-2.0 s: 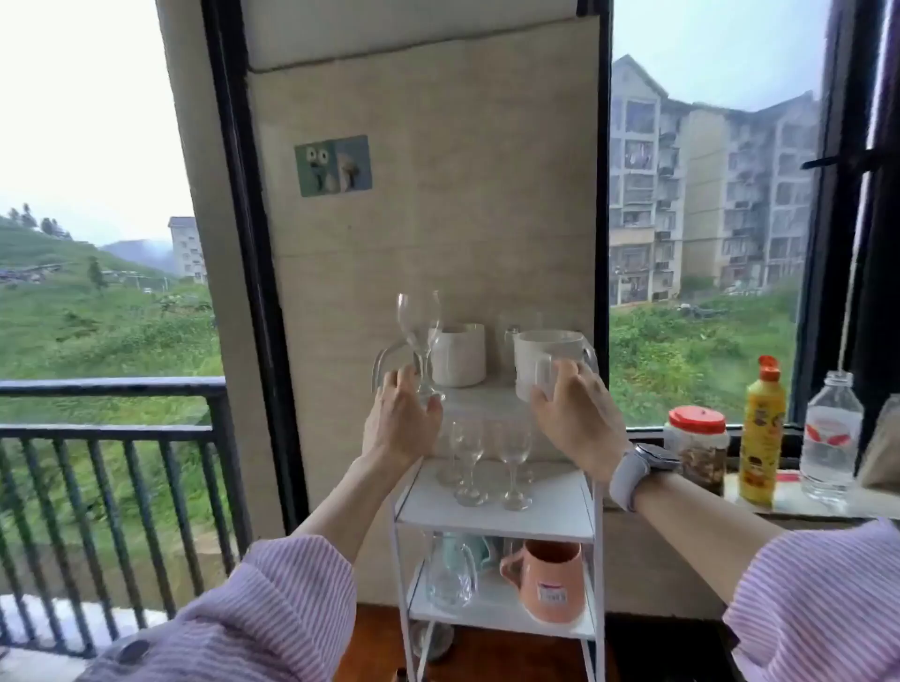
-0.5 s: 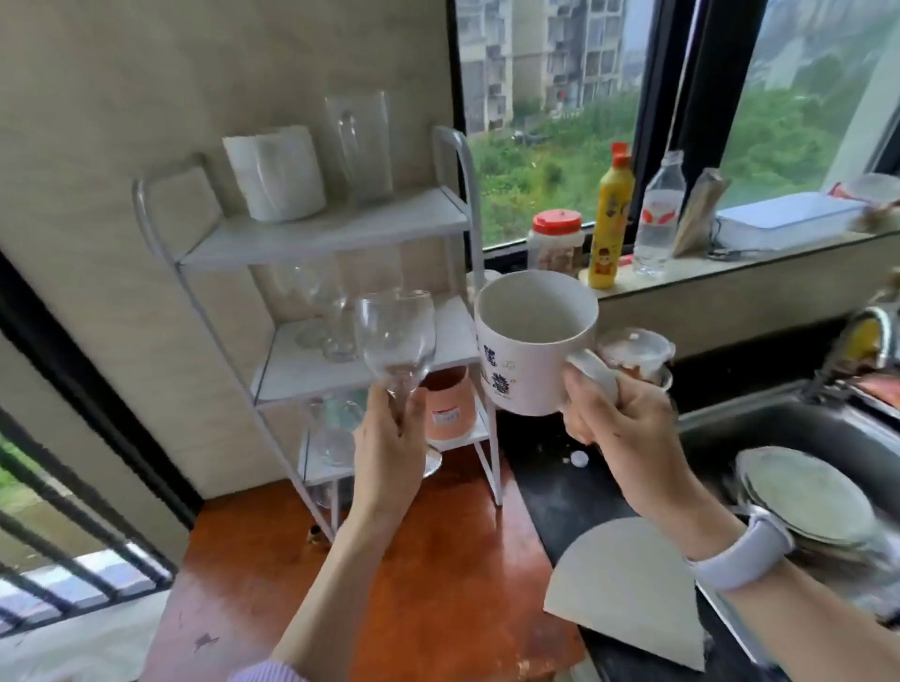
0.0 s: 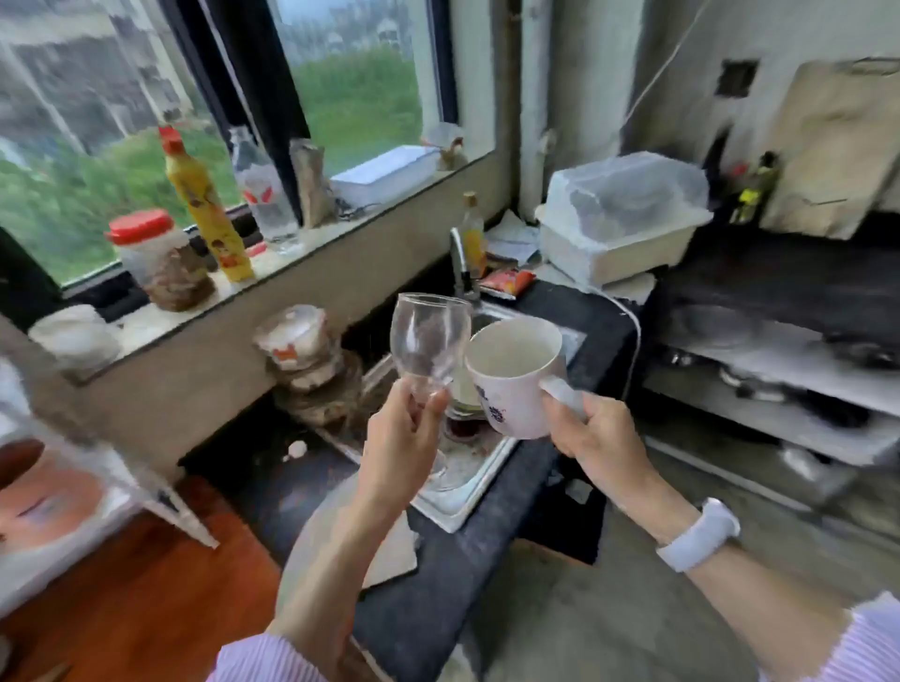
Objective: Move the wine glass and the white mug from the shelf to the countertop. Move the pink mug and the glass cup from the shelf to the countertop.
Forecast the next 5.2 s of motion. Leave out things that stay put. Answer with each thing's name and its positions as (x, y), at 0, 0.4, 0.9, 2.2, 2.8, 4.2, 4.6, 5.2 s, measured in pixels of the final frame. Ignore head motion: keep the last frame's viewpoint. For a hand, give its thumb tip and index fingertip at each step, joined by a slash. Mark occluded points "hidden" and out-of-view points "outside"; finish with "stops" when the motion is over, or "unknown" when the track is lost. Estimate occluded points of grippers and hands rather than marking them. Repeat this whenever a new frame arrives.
large wine glass: (430, 359) (829, 312) outside outside outside outside stops
white mug with dark print: (517, 377) outside outside outside outside hidden hidden hidden
left hand: (441, 390)/(436, 401) (797, 348)/(792, 363) outside outside outside (830, 246)/(807, 230) (747, 429)/(706, 415) outside
right hand: (536, 389)/(580, 433) outside outside outside outside (881, 237)/(861, 229) (743, 348)/(706, 341) (402, 560)/(384, 576)

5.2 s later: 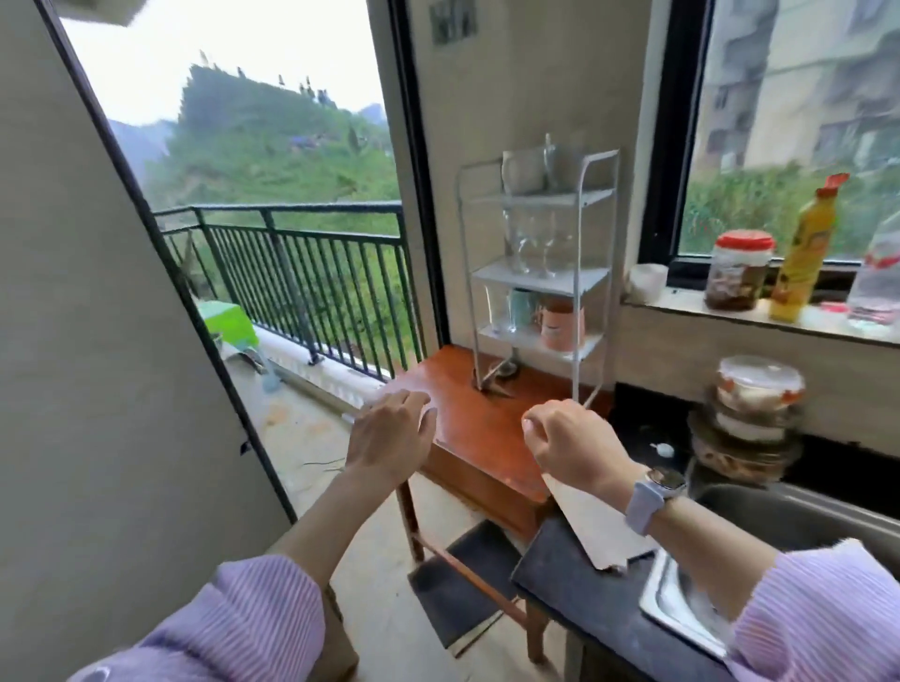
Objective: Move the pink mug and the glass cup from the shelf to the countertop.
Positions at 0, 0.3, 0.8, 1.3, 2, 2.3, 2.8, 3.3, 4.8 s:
pale pink-white mug: (523, 172) (523, 172) (523, 172) (519, 168) (495, 169) (476, 179) (584, 335) outside hidden
ribbed glass cup with handle: (565, 163) (565, 163) (565, 163) (564, 153) (551, 165) (530, 179) (643, 384) outside hidden
left hand: (430, 408)/(427, 400) (435, 275)/(436, 276) (484, 176)/(486, 172) (519, 162)/(514, 174) (489, 169)/(481, 187) (468, 186)/(469, 199) (571, 339)/(566, 350) outside unknown
right hand: (527, 418)/(526, 427) (520, 285)/(523, 303) (521, 168)/(535, 156) (541, 156)/(538, 164) (543, 153)/(539, 171) (526, 180)/(522, 203) (648, 374)/(640, 407) unknown

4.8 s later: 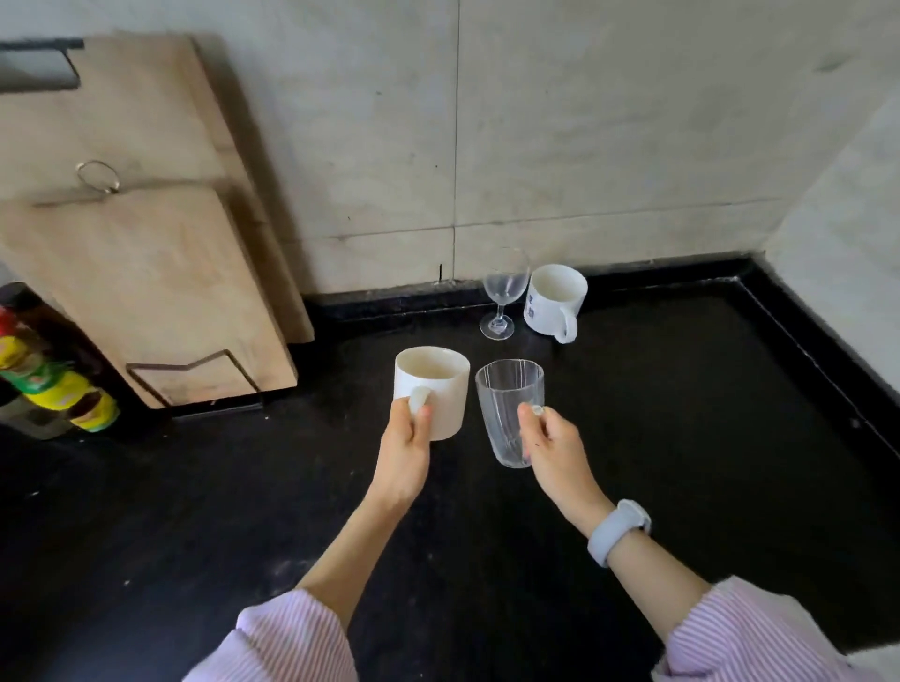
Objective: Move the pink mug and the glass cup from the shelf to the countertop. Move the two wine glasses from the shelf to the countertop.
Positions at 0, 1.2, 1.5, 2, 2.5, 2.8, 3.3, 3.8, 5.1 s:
pale pink-white mug: (432, 391) (392, 317) stops
ribbed glass cup with handle: (509, 411) (464, 315) (459, 304) stops
left hand: (426, 397)/(427, 401) (398, 351)/(383, 368) (408, 352)/(394, 367) (374, 373)/(355, 343) outside unknown
right hand: (520, 405)/(521, 439) (459, 340)/(462, 350) (452, 329)/(457, 341) (454, 360)/(464, 330) outside/(50, 661) unknown

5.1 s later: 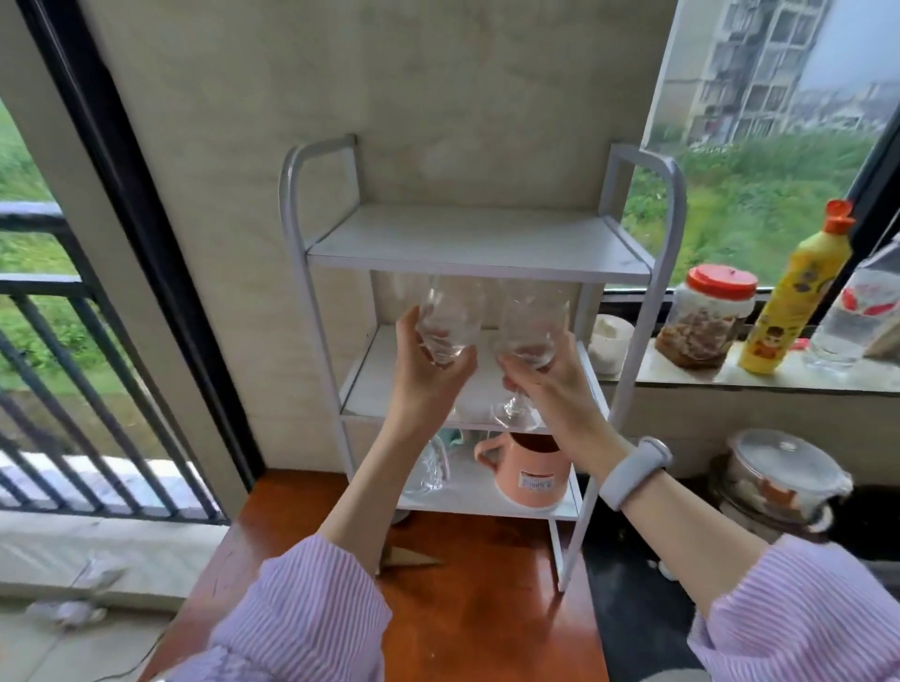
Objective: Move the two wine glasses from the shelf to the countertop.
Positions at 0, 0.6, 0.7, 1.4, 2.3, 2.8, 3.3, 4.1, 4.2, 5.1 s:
small wine glass: (446, 330) (738, 589) outside hidden hidden hidden hidden hidden hidden hidden
small wine glass: (529, 342) (890, 665) outside hidden hidden hidden hidden hidden hidden hidden
left hand: (471, 349)/(432, 305) (770, 627)/(728, 559) outside unknown
right hand: (492, 354)/(520, 320) outside/(834, 614) outside unknown

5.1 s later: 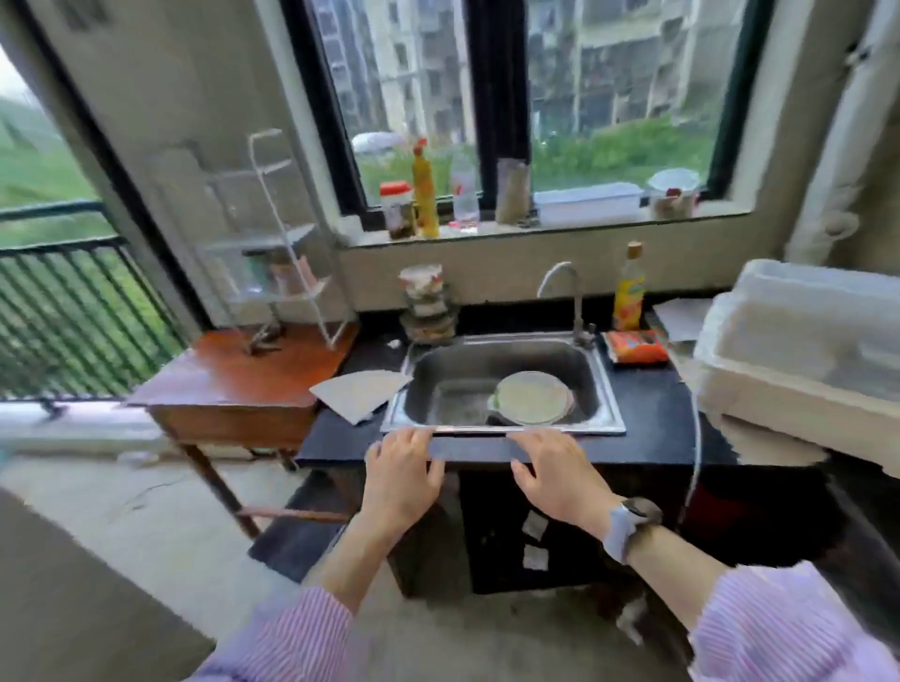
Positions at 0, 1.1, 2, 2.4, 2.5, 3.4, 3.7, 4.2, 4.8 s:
small wine glass: hidden (226, 207) (226, 207) (222, 210) (216, 211) (356, 313) (472, 384) outside hidden
small wine glass: hidden (273, 202) (273, 202) (261, 206) (258, 207) (382, 337) (505, 452) outside hidden
left hand: (443, 454)/(435, 425) (189, 264)/(185, 256) (239, 218)/(224, 211) (235, 214)/(224, 208) (232, 216)/(220, 209) (387, 344)/(389, 333) (499, 432)/(509, 412) outside unknown
right hand: (518, 458)/(513, 427) (230, 261)/(231, 257) (253, 213)/(274, 204) (246, 210)/(262, 205) (241, 212)/(259, 207) (380, 359)/(400, 347) (498, 457)/(529, 461) outside unknown

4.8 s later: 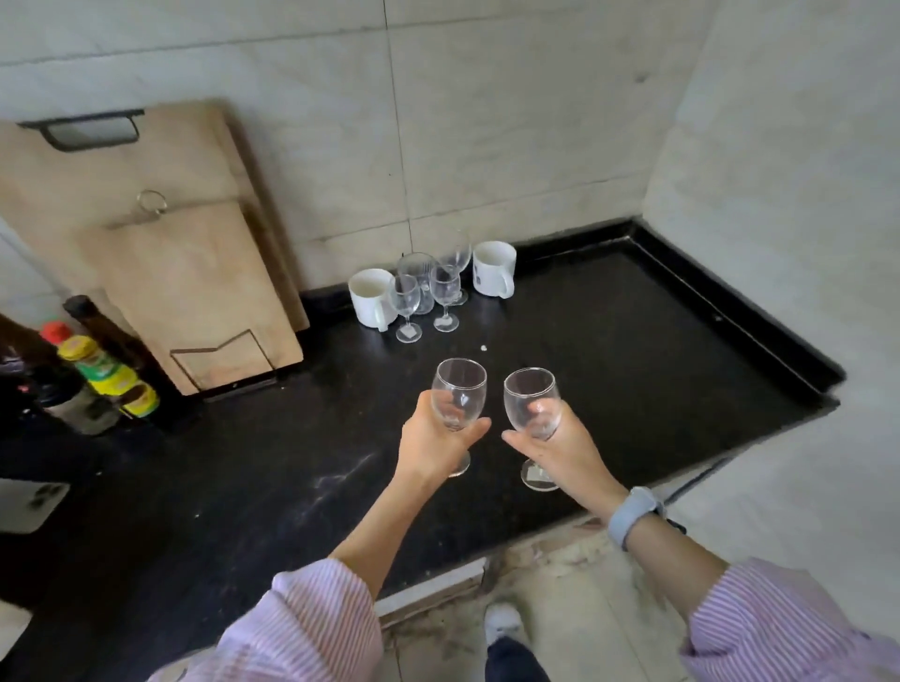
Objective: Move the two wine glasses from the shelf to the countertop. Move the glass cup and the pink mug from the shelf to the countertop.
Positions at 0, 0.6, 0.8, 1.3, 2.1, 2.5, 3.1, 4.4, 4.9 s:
small wine glass: (458, 402) (482, 277) (482, 274) (485, 264) (476, 278) hidden hidden hidden hidden
small wine glass: (533, 416) (516, 279) (513, 277) (511, 267) (506, 273) hidden hidden hidden hidden
left hand: (487, 419)/(455, 399) (498, 312)/(474, 302) (496, 309)/(474, 299) (489, 302)/(476, 298) (280, 486)/(251, 469) unknown
right hand: (503, 434)/(525, 410) (500, 311)/(512, 297) (499, 311)/(509, 297) (497, 304)/(506, 291) (335, 440)/(315, 423) outside unknown

